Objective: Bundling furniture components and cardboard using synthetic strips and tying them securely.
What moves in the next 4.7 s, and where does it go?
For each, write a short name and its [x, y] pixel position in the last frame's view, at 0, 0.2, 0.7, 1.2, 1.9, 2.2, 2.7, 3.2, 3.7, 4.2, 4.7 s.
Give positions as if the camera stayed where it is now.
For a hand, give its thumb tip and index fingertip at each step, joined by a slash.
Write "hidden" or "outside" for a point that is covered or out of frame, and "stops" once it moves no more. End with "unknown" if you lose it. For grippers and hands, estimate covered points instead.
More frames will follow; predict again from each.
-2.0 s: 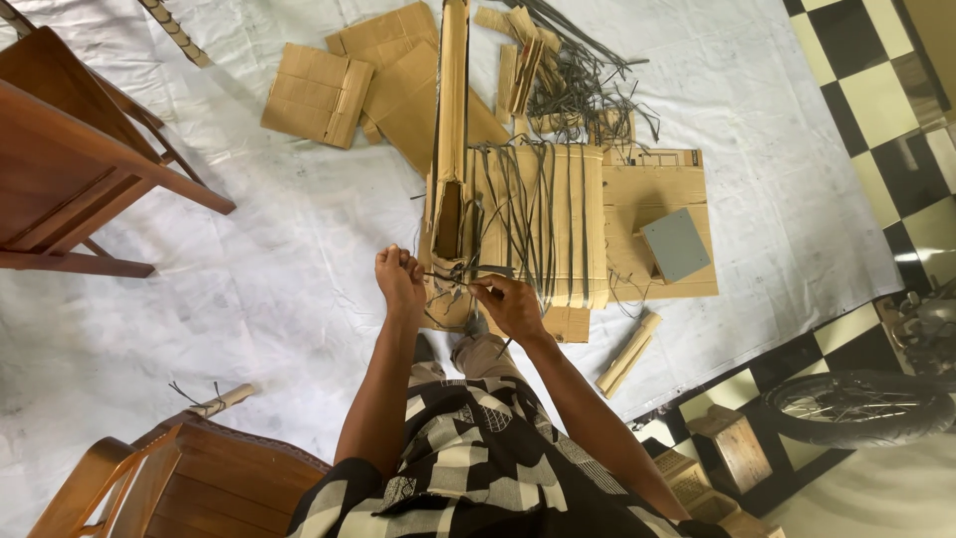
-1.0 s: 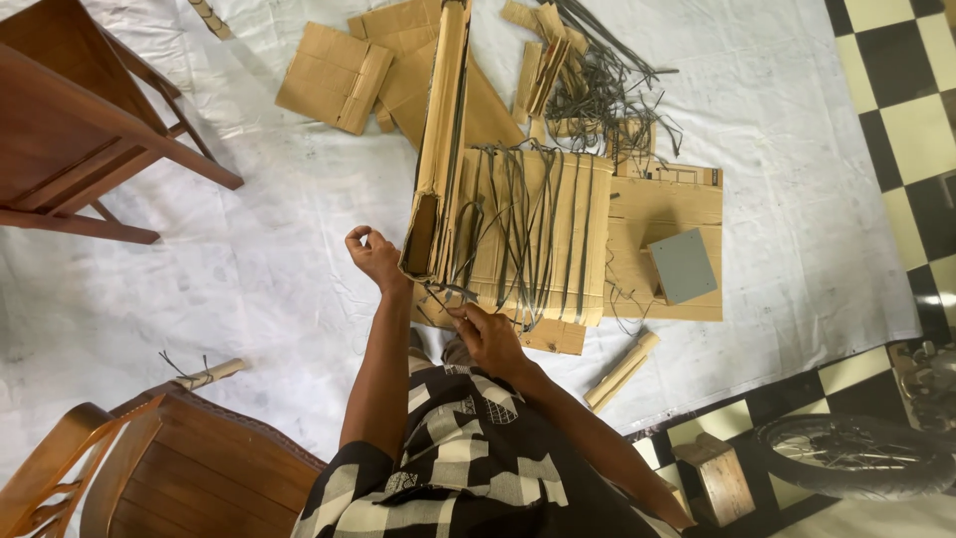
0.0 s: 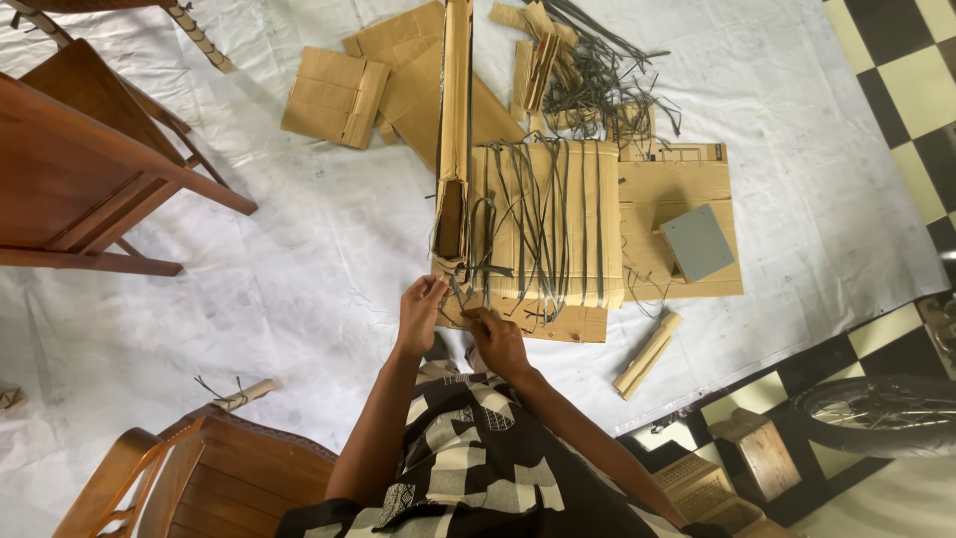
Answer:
left hand: [447, 277]/[449, 281] [445, 274]/[446, 283] [443, 273]/[443, 280] [443, 285]/[440, 279] [443, 294]/[442, 290] [433, 283]/[436, 290] [446, 297]/[445, 302] [429, 283]/[438, 282] [442, 277]/[442, 286] [447, 292]/[447, 282] [436, 285]/[435, 284]
right hand: [469, 323]/[463, 316] [460, 322]/[457, 314] [449, 304]/[452, 297] [450, 289]/[455, 289] [444, 285]/[446, 290] [449, 287]/[456, 285] [444, 288]/[444, 289] [443, 293]/[445, 289] [448, 287]/[450, 281] [450, 294]/[444, 288] [460, 288]/[462, 287]

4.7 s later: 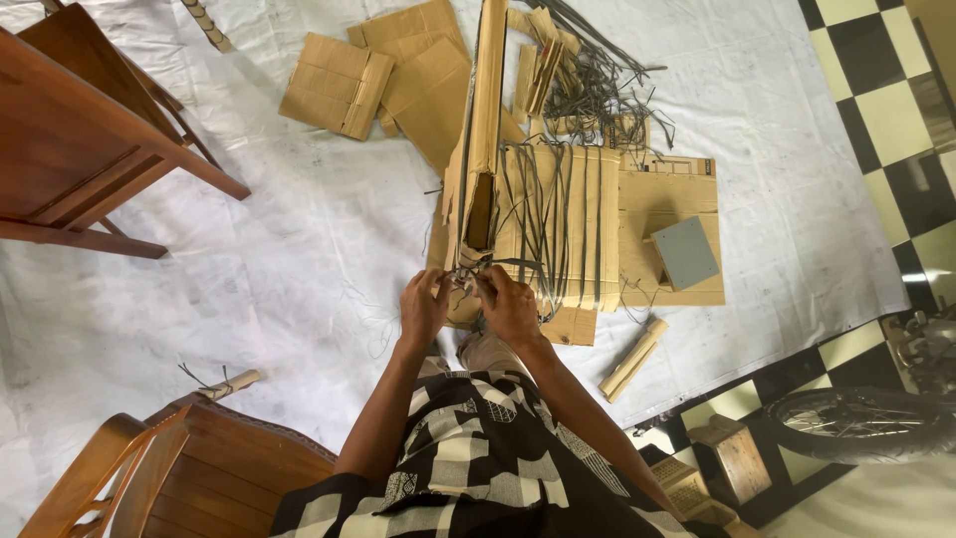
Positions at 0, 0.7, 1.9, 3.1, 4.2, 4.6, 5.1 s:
dark grey plastic tying strip: [462, 278] [467, 272] [467, 262] [413, 300] stops
left hand: [450, 277]/[449, 277] [453, 282]/[449, 292] [466, 282]/[464, 276] [388, 406]/[387, 408] [429, 443]/[421, 437] [420, 380]/[402, 360] [425, 314]/[412, 300]
right hand: [477, 282]/[480, 280] [479, 270]/[479, 273] [480, 270]/[481, 257] [500, 389]/[496, 385] [539, 420]/[535, 417] [519, 340]/[518, 332] [509, 292]/[518, 280]

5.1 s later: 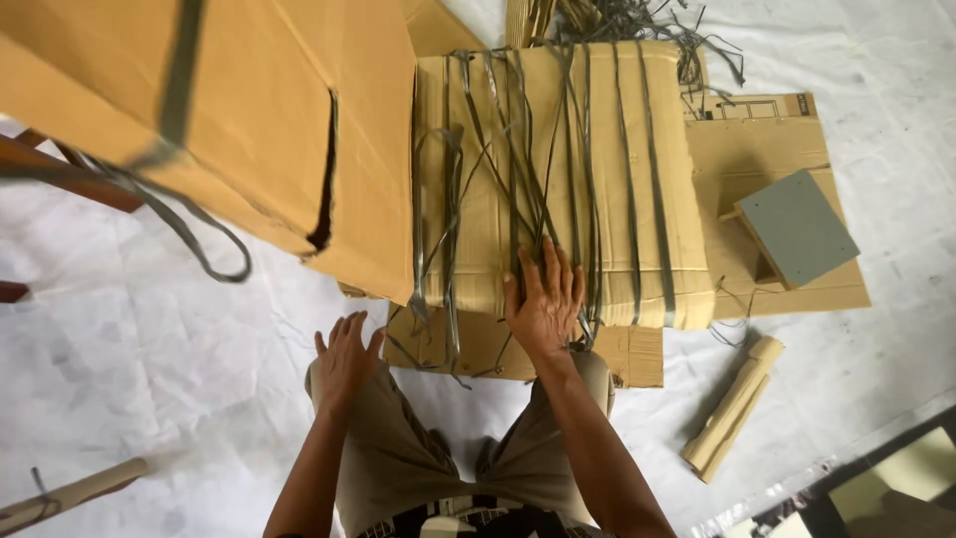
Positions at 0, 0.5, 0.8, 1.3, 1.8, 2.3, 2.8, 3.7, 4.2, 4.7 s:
dark grey plastic tying strip: [435, 232] [423, 254] [442, 274] [501, 315] [593, 297] [519, 284] [505, 276] [445, 260] [444, 281] [484, 258]
left hand: [382, 336]/[365, 317] [422, 324]/[402, 305] [441, 343]/[443, 326] [486, 380]/[492, 371] [434, 375]/[434, 358] [422, 280]/[352, 241] [399, 276]/[360, 251] [406, 279]/[386, 260] [399, 272]/[369, 252] [319, 299]/[317, 312]
right hand: [506, 275]/[520, 253] [507, 278]/[518, 257] [507, 276]/[520, 254] [517, 290]/[529, 263] [641, 252]/[640, 252] [522, 248]/[517, 242] [502, 261]/[494, 248] [412, 261]/[424, 256] [432, 269]/[419, 253] [486, 185]/[489, 156]

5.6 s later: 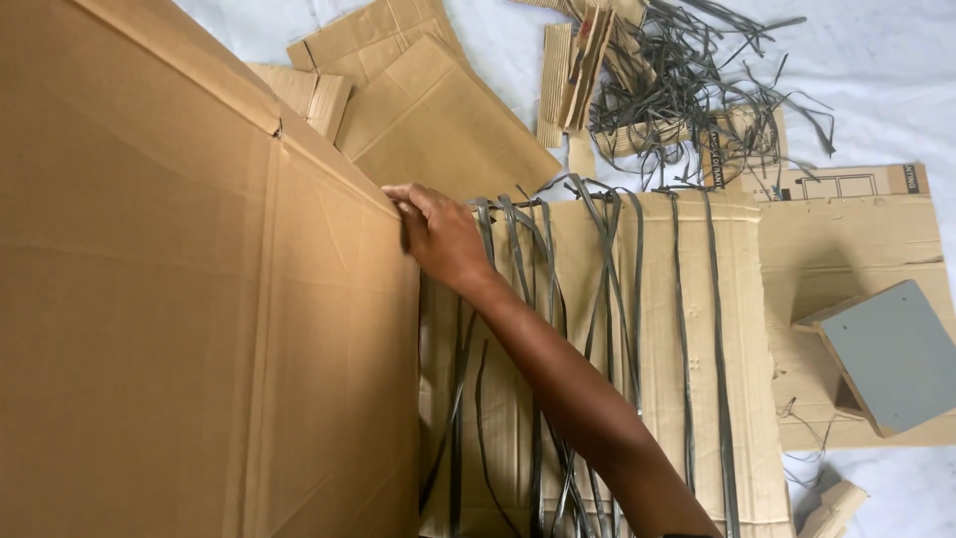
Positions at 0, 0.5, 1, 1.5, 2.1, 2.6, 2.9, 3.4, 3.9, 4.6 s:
dark grey plastic tying strip: [448, 389] [469, 287] [546, 377] [519, 488] [523, 489] [534, 502] [530, 504] [536, 500] [543, 479] [538, 459]
left hand: [314, 310]/[316, 310] [362, 315]/[366, 305] [419, 398]/[431, 390] [511, 526]/[535, 520] [517, 513]/[539, 505] [540, 513]/[550, 511] [538, 516]/[534, 495] [519, 521]/[533, 523] [516, 448]/[527, 453] [528, 464]/[532, 446]
right hand: [403, 204]/[383, 192] [483, 306]/[471, 279] [565, 417]/[543, 394] [523, 500]/[509, 470] [535, 535]/outside [520, 491]/[528, 463] [536, 487]/[534, 477] [550, 498]/[535, 484] [549, 493]/[536, 484] [554, 497]/[545, 490]

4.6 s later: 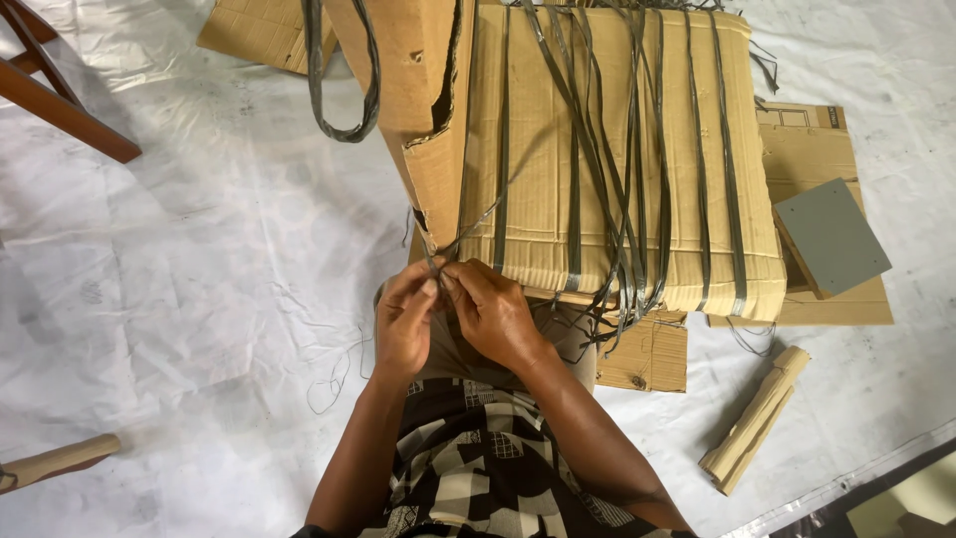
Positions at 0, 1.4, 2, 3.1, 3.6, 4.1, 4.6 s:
dark grey plastic tying strip: [441, 262] [396, 279] [416, 248] [424, 253] [445, 254] [440, 267] [447, 276]
left hand: [433, 284]/[439, 269] [322, 255]/[344, 282] [310, 163]/[329, 195] [382, 228]/[415, 225] [411, 227]/[417, 212] [430, 239]/[431, 235] [442, 258]/[445, 246]
right hand: [447, 271]/[441, 270] [447, 292]/[437, 259] [466, 279]/[455, 268] [471, 284]/[460, 273] [484, 274]/[459, 257] [457, 276]/[446, 265] [460, 280]/[438, 279]

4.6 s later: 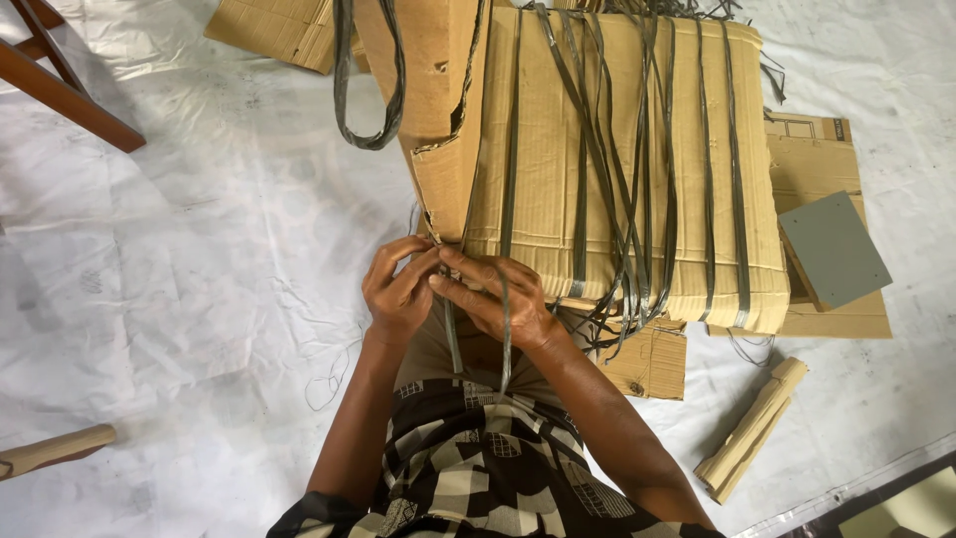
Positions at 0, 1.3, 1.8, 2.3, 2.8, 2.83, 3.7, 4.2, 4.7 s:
dark grey plastic tying strip: [444, 276] [450, 294] [448, 290] [473, 287] [462, 270] [461, 270] [452, 277] [441, 260] [442, 256]
left hand: [439, 258]/[442, 246] [433, 259]/[434, 261] [429, 266]/[443, 264] [455, 269]/[455, 253] [467, 271]/[466, 264] [463, 270]/[462, 263] [443, 269]/[443, 263] [444, 271]/[444, 271] [444, 278]/[441, 269]
right hand: [457, 280]/[435, 279] [470, 315]/[459, 298] [464, 354]/[435, 343] [498, 306]/[485, 297] [472, 292]/[474, 277] [473, 292]/[477, 276] [470, 294]/[460, 274] [453, 263]/[454, 254] [452, 263]/[466, 265]

